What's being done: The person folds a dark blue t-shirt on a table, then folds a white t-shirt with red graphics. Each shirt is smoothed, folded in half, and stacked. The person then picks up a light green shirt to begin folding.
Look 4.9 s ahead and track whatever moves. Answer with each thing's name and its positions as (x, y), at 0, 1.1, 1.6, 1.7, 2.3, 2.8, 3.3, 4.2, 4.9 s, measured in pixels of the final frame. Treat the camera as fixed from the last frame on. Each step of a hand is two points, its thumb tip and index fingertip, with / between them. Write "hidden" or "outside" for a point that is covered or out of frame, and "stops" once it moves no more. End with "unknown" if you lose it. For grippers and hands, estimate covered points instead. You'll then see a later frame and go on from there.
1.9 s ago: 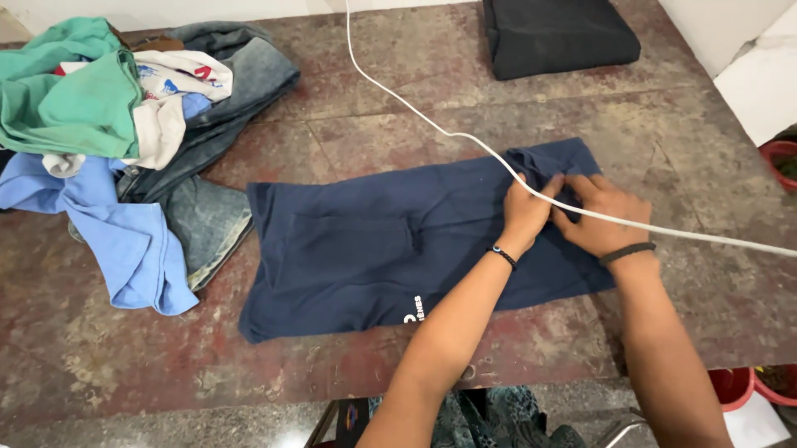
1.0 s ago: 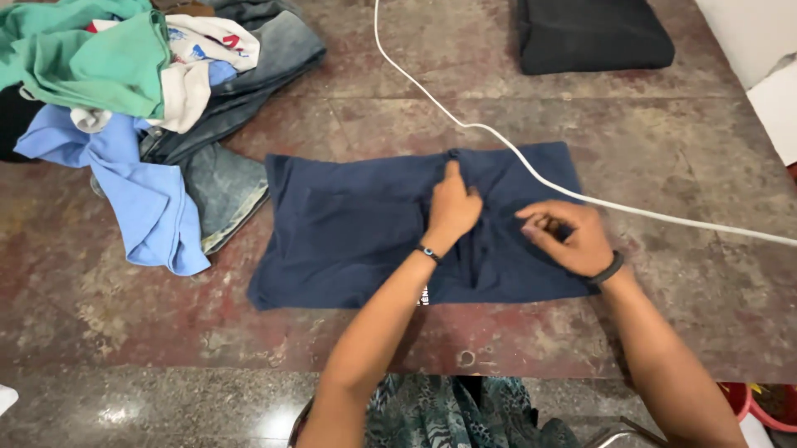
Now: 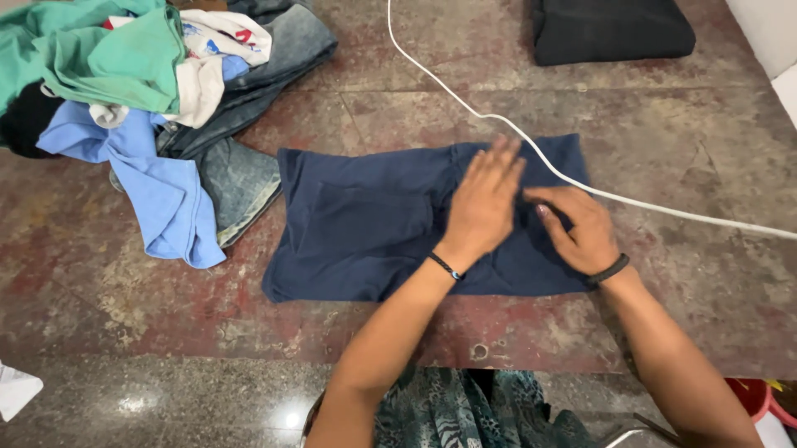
dark blue t-shirt: (433, 221) (425, 223) (423, 222) (422, 225) (434, 220) (468, 217) (415, 229) (390, 207) (395, 210)
left hand: (509, 195)/(513, 162) (501, 195)/(484, 162) (521, 270)/(503, 212) (510, 307)/(508, 241) (523, 301)/(532, 247) (499, 201)/(505, 194) (396, 174)/(396, 186) (331, 182)/(311, 142) (378, 182)/(351, 150)
right hand: (538, 213)/(529, 192) (519, 187)/(526, 149) (509, 187)/(519, 146) (503, 194)/(507, 155) (570, 183)/(582, 179) (561, 215)/(546, 174) (424, 232)/(408, 188) (387, 261)/(365, 218) (396, 186)/(403, 146)

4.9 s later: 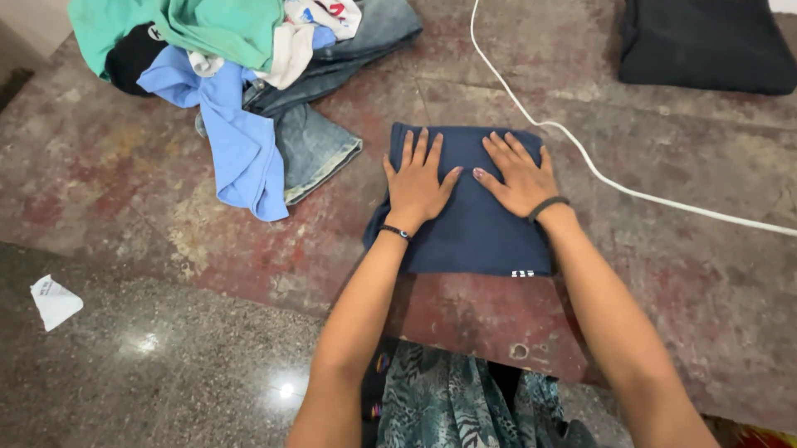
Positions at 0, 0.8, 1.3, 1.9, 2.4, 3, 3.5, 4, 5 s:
dark blue t-shirt: (468, 202) (466, 204) (470, 210) (471, 185) (436, 197) (437, 131) (462, 219) (466, 221) (498, 219)
left hand: (457, 171)/(436, 136) (497, 236)/(497, 191) (491, 257)/(474, 207) (489, 247)/(437, 183) (346, 249)/(359, 207) (429, 218)/(417, 184) (446, 237)/(438, 195) (499, 277)/(504, 236) (514, 292)/(502, 232)
right hand: (476, 177)/(488, 141) (491, 229)/(491, 184) (512, 212)/(507, 199) (479, 156)/(492, 130) (472, 169)/(472, 148) (491, 205)/(455, 183) (477, 249)/(468, 206) (511, 187)/(513, 178) (563, 178)/(581, 162)

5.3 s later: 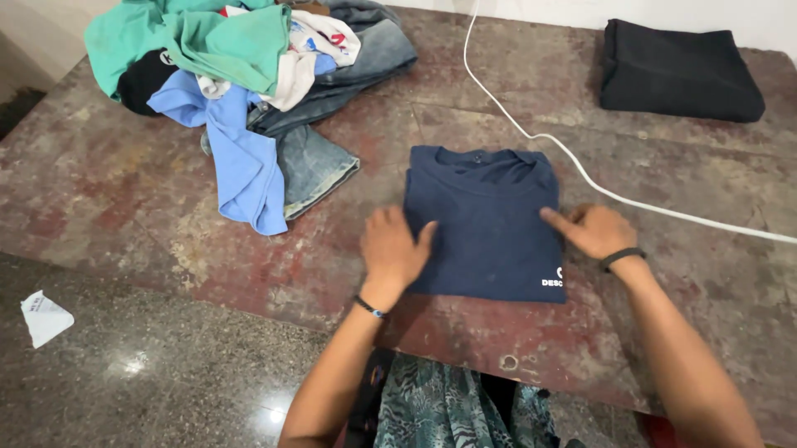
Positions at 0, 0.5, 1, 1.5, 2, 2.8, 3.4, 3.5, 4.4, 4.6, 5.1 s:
dark blue t-shirt: (484, 224) (482, 225) (577, 176) (555, 192) (540, 110) (535, 70) (531, 39) (531, 41) (531, 52) stops
left hand: (435, 226)/(397, 217) (427, 220)/(413, 208) (512, 190)/(482, 159) (537, 260)/(543, 213) (517, 166)/(521, 130) (500, 124)/(509, 105) (504, 87)/(510, 68) (504, 89)/(507, 71) (437, 146)/(441, 126) (375, 133)/(373, 127) (274, 100)/(275, 94)
right hand: (544, 218)/(571, 229) (531, 214)/(525, 191) (639, 177)/(651, 173) (555, 262)/(570, 205) (533, 174)/(550, 129) (520, 138)/(535, 101) (518, 97)/(536, 66) (519, 99)/(537, 68) (446, 157)/(446, 126) (388, 159)/(385, 132) (316, 129)/(295, 93)

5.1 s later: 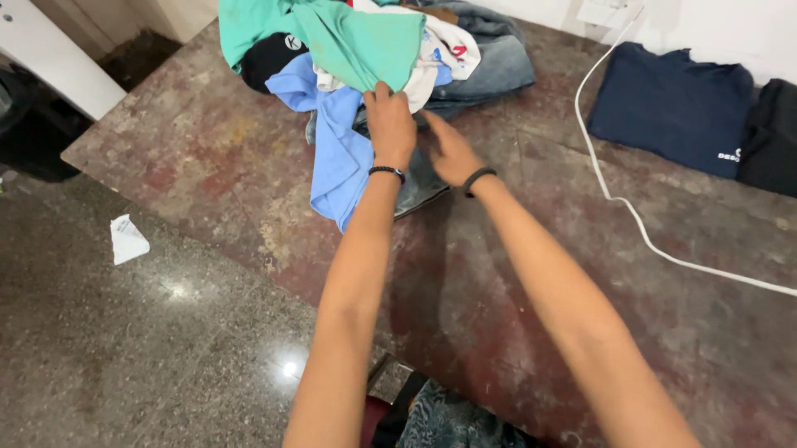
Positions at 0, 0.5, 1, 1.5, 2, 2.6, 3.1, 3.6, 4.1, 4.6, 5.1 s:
white t-shirt with red graphics: (438, 57) (433, 63) (459, 105) (570, 212) (601, 250) (609, 263) (611, 263) (611, 175) (669, 220) (619, 186) (607, 154)
left hand: (400, 109)/(403, 104) (421, 112)/(418, 112) (531, 224)/(541, 218) (558, 249)/(578, 233) (623, 290)/(643, 256) (680, 211)/(691, 169) (693, 245)/(700, 170) (675, 138)/(669, 112) (741, 215)/(730, 105) (762, 160)/(691, 89) outside/(781, 111)
right hand: (434, 147)/(425, 108) (445, 163)/(442, 135) (522, 188)/(516, 177) (759, 340)/(770, 308) (709, 320)/(705, 296) (756, 232)/(737, 204) (739, 239)/(718, 197) outside outside (633, 280)/(677, 262) (666, 244)/(701, 206)

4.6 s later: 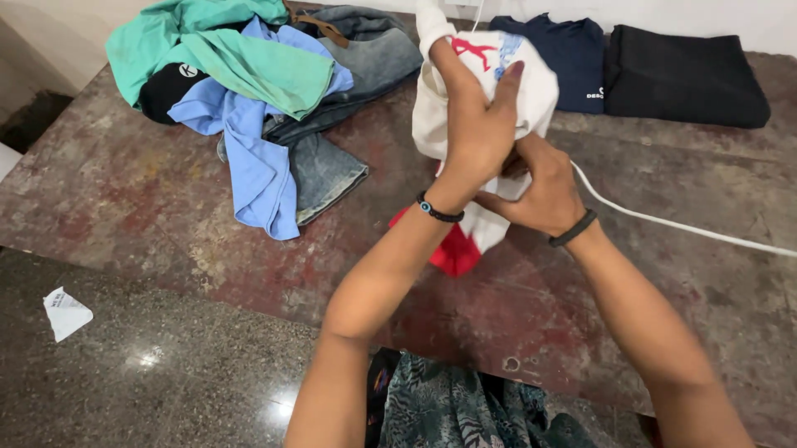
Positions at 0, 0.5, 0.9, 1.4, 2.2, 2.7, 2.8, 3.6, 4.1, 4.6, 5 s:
white t-shirt with red graphics: (488, 131) (471, 103) (475, 182) (477, 179) (487, 180) (485, 123) (481, 191) (486, 253) (491, 257) (509, 236) (516, 247)
left hand: (517, 64)/(456, 22) (570, 110)/(477, 15) (533, 205)/(509, 140) (500, 144)/(504, 85) (432, 62)/(439, 56) (381, 47)/(376, 15) (417, 175)/(425, 138) (487, 169)/(483, 155) (553, 202)/(546, 178) (505, 138)/(503, 129) (520, 196)/(521, 179)
right hand: (484, 190)/(508, 165) (507, 157)/(521, 120) (537, 115)/(531, 125) (507, 181)/(520, 110) (545, 222)/(538, 189) (632, 92)/(627, 75) (599, 192)/(573, 156) (555, 178)/(568, 160) (630, 164)/(652, 161) (693, 158)/(732, 141) (527, 174)/(526, 167)

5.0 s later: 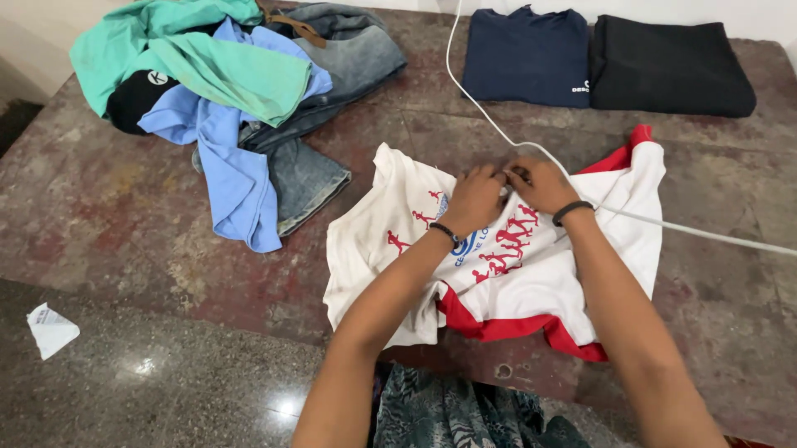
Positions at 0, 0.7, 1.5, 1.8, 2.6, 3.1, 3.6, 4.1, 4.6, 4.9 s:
white t-shirt with red graphics: (501, 251) (503, 248) (493, 246) (469, 219) (473, 218) (487, 186) (487, 183) (502, 189) (494, 188) (508, 206)
left hand: (503, 199)/(504, 180) (425, 152)/(420, 148) (370, 172)/(369, 176) (332, 151)/(289, 143) (533, 189)/(529, 156) (533, 147)/(529, 116) (545, 166)/(550, 136) (583, 319)/(592, 263) (568, 303)/(578, 294) (577, 329)/(596, 319)
right hand: (509, 176)/(508, 168) (507, 190)/(495, 188) (485, 199)/(482, 184) (461, 154)/(455, 108) (562, 173)/(578, 141) (567, 135)/(586, 107) (573, 169)/(589, 134) (592, 274)/(592, 233) (629, 264)/(634, 246) (715, 261)/(713, 253)

